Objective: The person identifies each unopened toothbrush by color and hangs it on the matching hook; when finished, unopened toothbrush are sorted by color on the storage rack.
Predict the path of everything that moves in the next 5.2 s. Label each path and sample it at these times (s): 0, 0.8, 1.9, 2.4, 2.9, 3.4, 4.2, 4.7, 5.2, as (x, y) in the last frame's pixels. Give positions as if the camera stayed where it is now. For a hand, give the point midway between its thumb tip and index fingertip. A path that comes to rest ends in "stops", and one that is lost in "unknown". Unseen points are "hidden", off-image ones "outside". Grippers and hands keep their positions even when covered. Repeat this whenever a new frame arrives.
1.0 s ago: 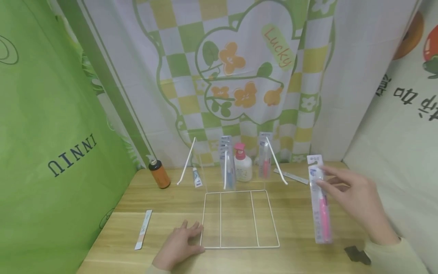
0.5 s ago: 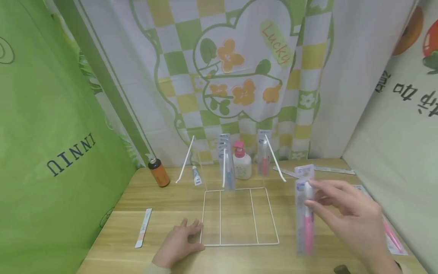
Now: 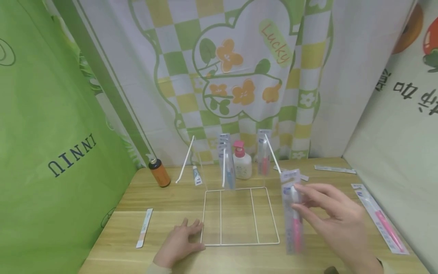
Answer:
pink toothbrush in blister pack: (293, 212) (280, 197) (266, 162) (265, 159) stops
right hand: (298, 198) (285, 188) (270, 152) (269, 149) (270, 149) (286, 154) (345, 171) (359, 185) (364, 191)

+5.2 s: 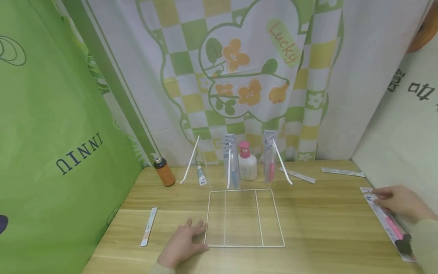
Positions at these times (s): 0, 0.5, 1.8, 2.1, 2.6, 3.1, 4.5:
pink toothbrush in blister pack: (387, 222) (386, 222) (334, 201) (321, 206) (305, 212) (294, 207) (277, 169)
right hand: (374, 195) (372, 196) (332, 175) (321, 185) (303, 200) (293, 195) (279, 159)

